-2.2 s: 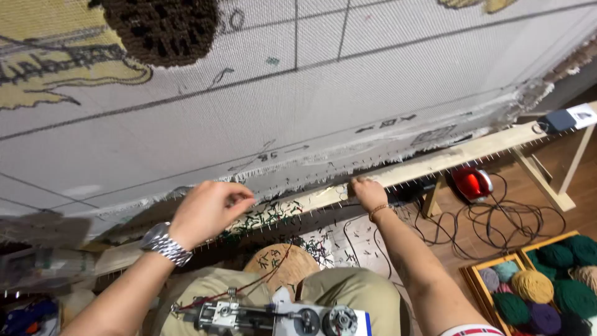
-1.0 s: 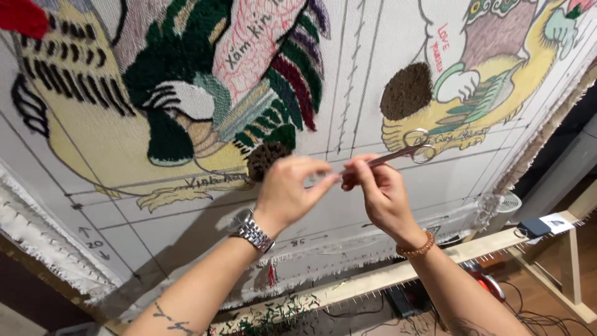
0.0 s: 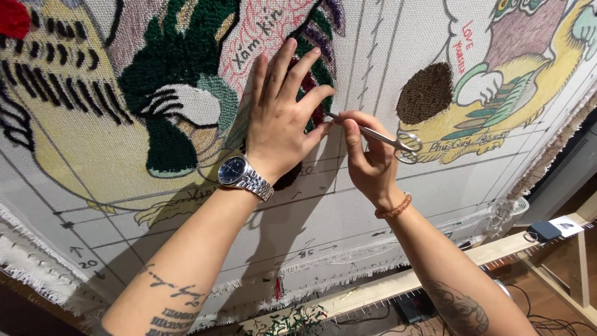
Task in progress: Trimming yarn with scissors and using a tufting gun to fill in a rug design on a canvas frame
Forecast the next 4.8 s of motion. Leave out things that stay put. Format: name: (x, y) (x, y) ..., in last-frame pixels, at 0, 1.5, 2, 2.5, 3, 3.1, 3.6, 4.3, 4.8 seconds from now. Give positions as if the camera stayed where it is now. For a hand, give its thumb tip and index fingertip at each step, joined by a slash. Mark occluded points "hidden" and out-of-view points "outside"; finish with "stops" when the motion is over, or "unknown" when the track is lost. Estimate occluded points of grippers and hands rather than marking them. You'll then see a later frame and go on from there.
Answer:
small silver scissors: (375, 134) (365, 127) (366, 127) (372, 128) (359, 126) (367, 127) (360, 127) stops
left hand: (333, 119)/(332, 93) (324, 116)/(324, 96) (324, 116)/(323, 95) (323, 120)/(321, 95) (316, 119)/(320, 96) (324, 117)/(320, 97) (314, 120)/(321, 96) (315, 116)/(320, 95) (321, 113)/(318, 95)
right hand: (350, 124)/(341, 116) (340, 117)/(335, 107) (339, 117)/(335, 108) (347, 118)/(338, 110) (333, 116)/(330, 106) (341, 118)/(335, 108) (333, 117)/(330, 109) (330, 119)/(329, 109) (336, 119)/(329, 112)

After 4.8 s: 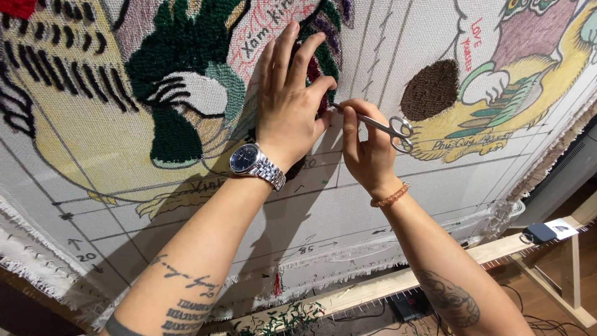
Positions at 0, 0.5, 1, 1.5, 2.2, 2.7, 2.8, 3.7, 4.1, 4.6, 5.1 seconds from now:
left hand: (333, 106)/(331, 87) (326, 111)/(330, 87) (322, 111)/(329, 88) (322, 111)/(330, 88) (322, 113)/(329, 89) (326, 111)/(329, 89) (321, 113)/(328, 89) (331, 111)/(329, 89) (330, 100)/(327, 88) (324, 105)/(327, 89) (335, 112)/(325, 89)

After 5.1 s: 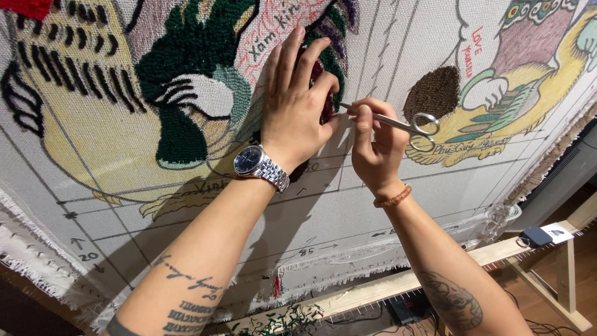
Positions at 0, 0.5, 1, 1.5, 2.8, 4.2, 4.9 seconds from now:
small silver scissors: (389, 120) (407, 112) (405, 122) (392, 124) (382, 123) (435, 211) (422, 319)
left hand: (341, 115)/(332, 93) (334, 96)/(329, 101) (338, 99)/(340, 99) (337, 122)/(338, 102) (333, 120)/(336, 98) (337, 106)/(332, 113) (346, 118)/(336, 114)
right hand: (366, 110)/(355, 107) (383, 100)/(371, 99) (380, 113)/(369, 109) (368, 114)/(357, 111) (359, 111)/(348, 108) (410, 201)/(392, 200) (407, 309)/(397, 312)

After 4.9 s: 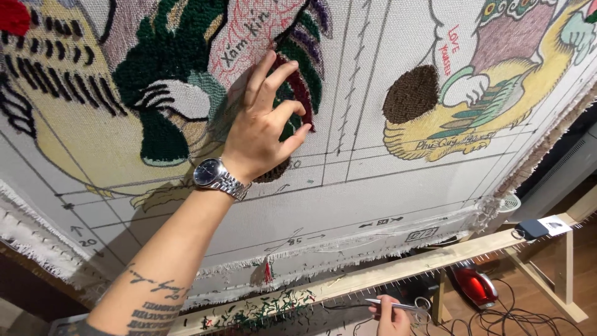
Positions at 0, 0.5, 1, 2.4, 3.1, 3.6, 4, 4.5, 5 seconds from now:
small silver scissors: (399, 306) (398, 306) (397, 306) (349, 123) (346, 116) (346, 111) stops
left hand: (310, 123)/(301, 119) (299, 121)/(296, 122) (313, 108)/(308, 110) (310, 108)/(301, 68) (292, 111)/(300, 68) (292, 112)/(300, 69) (292, 111)/(300, 68) (290, 114)/(300, 68) (299, 107)/(300, 68)
right hand: (386, 296)/(377, 299) (386, 298)/(376, 302) (385, 299)/(375, 301) (324, 107)/(317, 102) (319, 101)/(313, 97) (318, 97)/(311, 93) (322, 98)/(313, 97) (321, 97)/(314, 95) (321, 95)/(315, 91)

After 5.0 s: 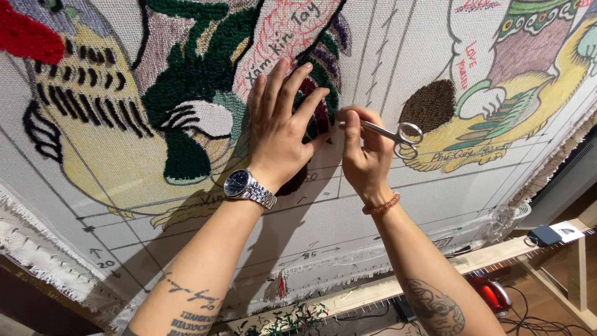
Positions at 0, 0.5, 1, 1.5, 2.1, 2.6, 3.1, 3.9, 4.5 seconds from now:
small silver scissors: (381, 132) (379, 130) (381, 127) (382, 121) (385, 116) (385, 117) (383, 117) (415, 128) (412, 127)
left hand: (324, 127)/(327, 90) (321, 130)/(325, 90) (322, 129)/(326, 89) (315, 133)/(326, 90) (315, 136)/(326, 90) (316, 136)/(327, 91) (321, 133)/(324, 78) (322, 125)/(305, 88) (323, 113)/(319, 114)
right hand: (352, 117)/(344, 112) (351, 114)/(340, 112) (353, 113)/(342, 110) (353, 108)/(343, 106) (355, 104)/(344, 107) (358, 105)/(346, 108) (355, 106)/(344, 107) (406, 124)/(386, 143) (404, 122)/(386, 141)

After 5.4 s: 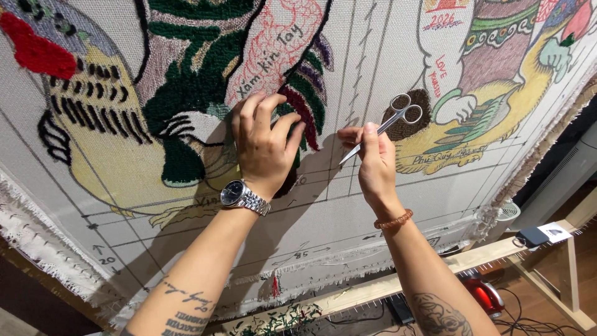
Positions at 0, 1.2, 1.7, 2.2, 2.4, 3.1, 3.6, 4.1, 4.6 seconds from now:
small silver scissors: (381, 130) (392, 151) (372, 253) (365, 323) outside outside (378, 317) (374, 290) (363, 295)
left hand: (302, 122)/(296, 119) (301, 153)/(255, 99) (246, 283)/(238, 263) outside outside outside (246, 335)/(262, 327) (247, 321)/(264, 314) (248, 333)/(276, 334)
right hand: (371, 126)/(358, 143) (382, 147)/(366, 164) (372, 262)/(371, 272) (364, 329)/outside outside outside (381, 322)/(378, 315) (379, 293)/(372, 290) (342, 317)/(337, 313)

